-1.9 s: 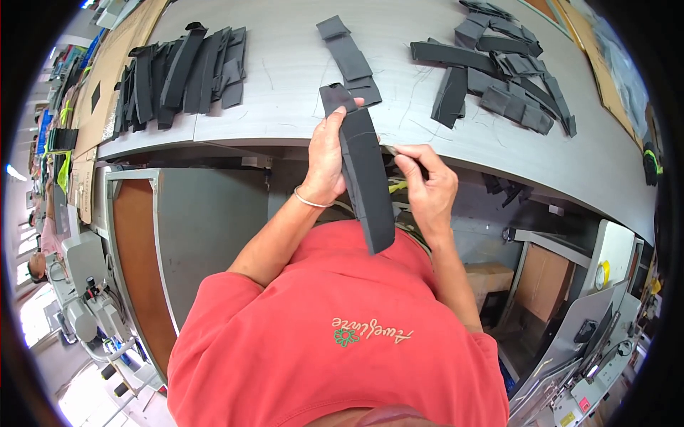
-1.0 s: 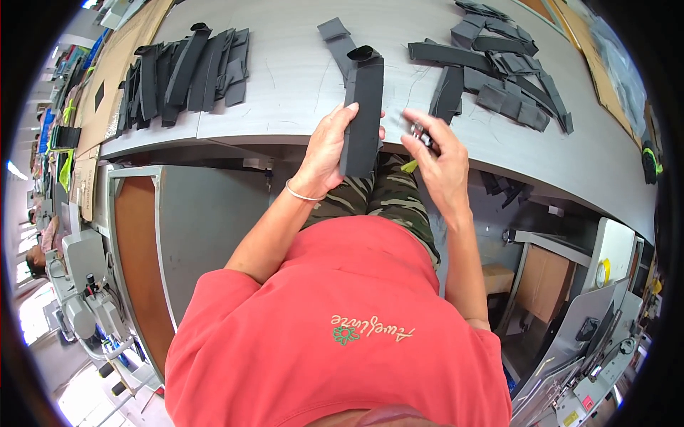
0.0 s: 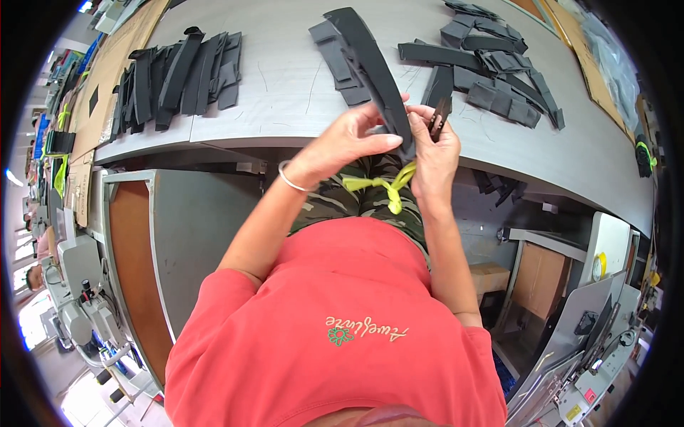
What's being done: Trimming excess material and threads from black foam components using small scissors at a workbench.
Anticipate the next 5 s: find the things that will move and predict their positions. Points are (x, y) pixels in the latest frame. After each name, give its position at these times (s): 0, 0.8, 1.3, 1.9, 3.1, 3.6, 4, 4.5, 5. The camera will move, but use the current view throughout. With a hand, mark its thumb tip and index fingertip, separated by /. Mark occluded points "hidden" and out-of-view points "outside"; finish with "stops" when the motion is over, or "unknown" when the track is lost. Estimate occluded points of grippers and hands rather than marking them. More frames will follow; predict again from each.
black and grey padded fabric strap: (376, 77) (359, 89) (378, 124) (374, 123) (373, 134) (372, 139) (369, 138) (377, 121) (390, 130)
small thread snips with yellow ribbon: (439, 117) (418, 139) (397, 128) (411, 136) (423, 141) (404, 151) (409, 147) (393, 150) (455, 113)
left hand: (401, 138)/(405, 99) (370, 133)/(376, 110) (381, 189)/(395, 134) (366, 175)/(385, 140) (352, 176)/(363, 162) (356, 177)/(366, 164) (350, 172)/(363, 162) (380, 158)/(393, 120) (375, 152)/(369, 130)
right hand: (413, 113)/(409, 108) (394, 137)/(397, 122) (388, 123)/(384, 114) (409, 140)/(404, 126) (418, 146)/(413, 135) (403, 156)/(399, 143) (404, 148)/(401, 139) (392, 155)/(373, 116) (430, 107)/(431, 123)

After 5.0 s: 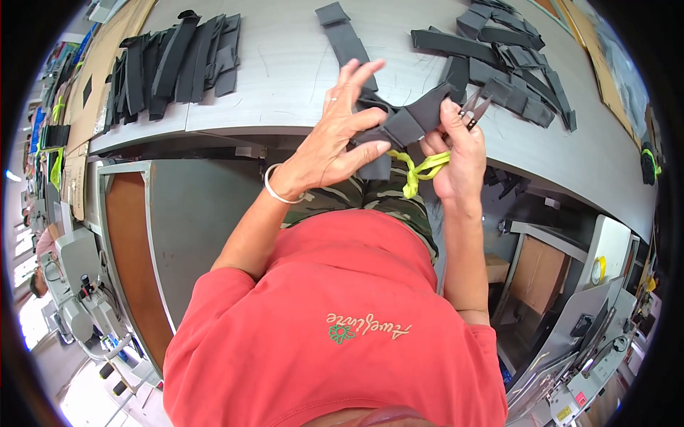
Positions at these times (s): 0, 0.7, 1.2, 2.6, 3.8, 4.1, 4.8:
black and grey padded fabric strap: (402, 124) (377, 116) (374, 121) (373, 136) (376, 139) (366, 87) (366, 80)
small thread snips with yellow ribbon: (472, 111) (412, 123) (413, 126) (411, 148) (417, 130) (412, 128) (399, 111)
grey fabric strap with loops: (347, 45) (347, 45) (347, 45) (347, 45) (347, 45) (347, 45) (368, 33)
left hand: (385, 147)/(378, 123) (381, 130)/(376, 119) (375, 126)/(379, 109) (375, 141)/(380, 133) (373, 155)/(369, 139) (363, 122)/(358, 111) (359, 114)/(357, 106)
right hand: (446, 102)/(446, 119) (398, 127)/(401, 109) (405, 133)/(406, 113) (406, 148)/(406, 140) (406, 134)/(405, 122) (396, 132)/(397, 115) (389, 113)/(394, 101)

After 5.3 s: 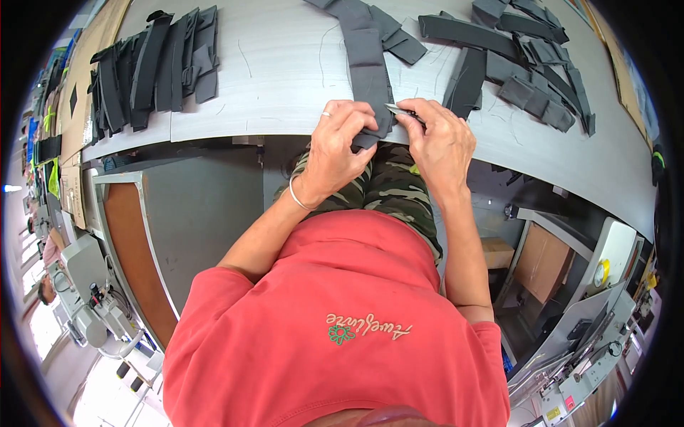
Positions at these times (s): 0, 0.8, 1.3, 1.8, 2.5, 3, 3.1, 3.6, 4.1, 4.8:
black and grey padded fabric strap: (369, 75) (366, 75) (350, 79) (349, 92) (365, 98) (365, 96) (365, 97) (393, 129) (361, 165) (361, 170)
small thread snips with yellow ribbon: (406, 113) (380, 111) (414, 110) (385, 154) (395, 114) (398, 155) (397, 157) (450, 193) (431, 128) (414, 123)
left hand: (364, 138)/(367, 125) (361, 146)/(363, 141) (354, 127)/(347, 91) (338, 112)/(343, 93) (377, 132)/(376, 102) (376, 126)/(374, 97) (376, 127)/(374, 97) (391, 154)/(394, 122) (377, 119)/(386, 106) (377, 126)/(388, 120)
right hand: (403, 115)/(406, 108) (378, 115)/(383, 109) (396, 120)/(401, 95) (383, 153)/(371, 124) (371, 119)/(376, 113) (393, 161)/(399, 150) (392, 160)/(398, 151) (428, 183)/(427, 170) (406, 131)/(412, 108) (414, 129)/(413, 117)

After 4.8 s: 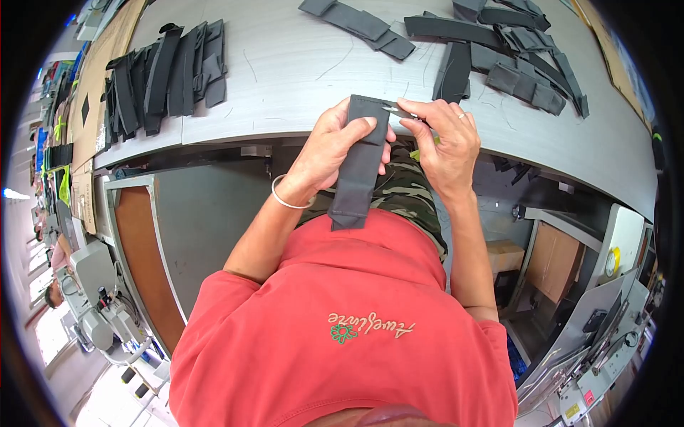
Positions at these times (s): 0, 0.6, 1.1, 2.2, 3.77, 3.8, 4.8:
black and grey padded fabric strap: (359, 160) (362, 162) (358, 163) (406, 155) (355, 108) (355, 108) (362, 105)
small thread snips with yellow ribbon: (406, 113) (400, 120) (400, 134) (464, 119) (414, 140) (414, 140) (404, 142)
left hand: (371, 117)/(381, 112) (376, 121)/(381, 114) (368, 119)/(375, 112) (377, 183)/(397, 143) (343, 88)/(343, 83) (344, 88)/(345, 84) (357, 99)/(342, 84)
right hand: (406, 119)/(404, 107) (401, 124)/(384, 102) (403, 148)/(388, 122) (462, 121)/(442, 124) (389, 143)/(389, 136) (390, 143)/(390, 136) (385, 148)/(390, 127)

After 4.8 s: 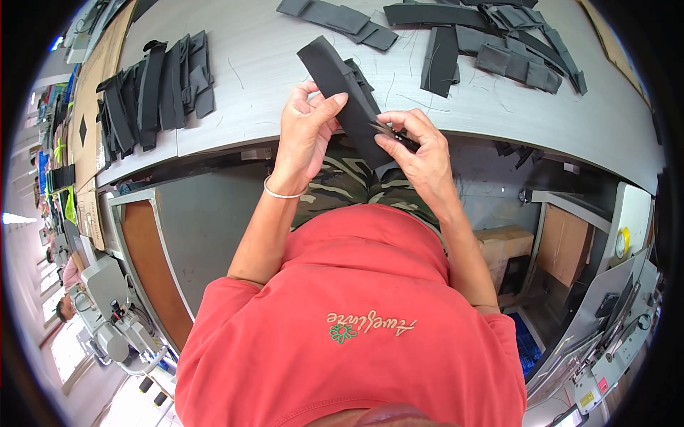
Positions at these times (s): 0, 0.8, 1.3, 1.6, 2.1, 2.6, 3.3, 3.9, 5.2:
black and grey padded fabric strap: (348, 101) (350, 100) (344, 99) (346, 98) (354, 107) (350, 105) (348, 96) (355, 97) (357, 137)
small thread snips with yellow ribbon: (395, 135) (392, 134) (415, 147) (412, 146) (415, 144) (404, 140) (379, 124) hidden (409, 116)
left hand: (341, 96)/(326, 82) (348, 96)/(355, 94) (347, 108)/(348, 96) (361, 123)/(352, 94) (372, 141)/(358, 102) (356, 130)/(354, 106) (333, 115)/(353, 92) (352, 115)/(361, 90) (358, 113)/(356, 114)
right hand: (376, 143)/(379, 120) (380, 141)/(372, 120) (409, 147)/(405, 132) (408, 145)/(405, 135) (412, 143)/(409, 136) (398, 140)/(398, 136) (383, 126)/(381, 117) (389, 133)/(381, 122) (414, 121)/(407, 107)

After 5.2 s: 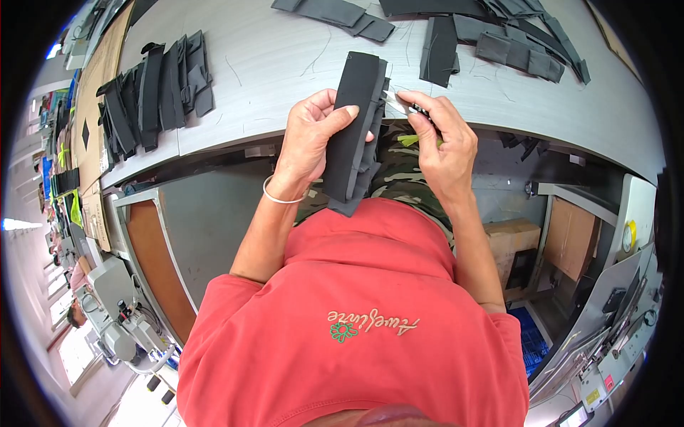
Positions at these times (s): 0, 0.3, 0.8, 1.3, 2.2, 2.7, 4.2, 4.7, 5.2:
black and grey padded fabric strap: (356, 130) (360, 126) (358, 130) (356, 143) (374, 125) (365, 124) (375, 113) (362, 119) (362, 122)
small thread snips with yellow ribbon: (408, 107) (405, 101) (408, 89) (410, 104) (387, 151) (399, 117) (392, 123) (414, 124) (410, 124)
left hand: (356, 106)/(354, 106) (365, 114)/(358, 108) (367, 129)/(370, 94) (358, 151)/(375, 115) (360, 96)/(373, 85) (367, 118)/(358, 91) (374, 132)/(383, 90) (355, 122)/(371, 83) (356, 125)/(373, 89)
right hand: (413, 112)/(406, 97) (410, 107)/(404, 87) (420, 94)/(410, 77) (422, 106)/(406, 97) (381, 144)/(375, 134) (386, 125)/(386, 101) (389, 125)/(392, 118) (400, 126)/(403, 115) (399, 126)/(402, 117)

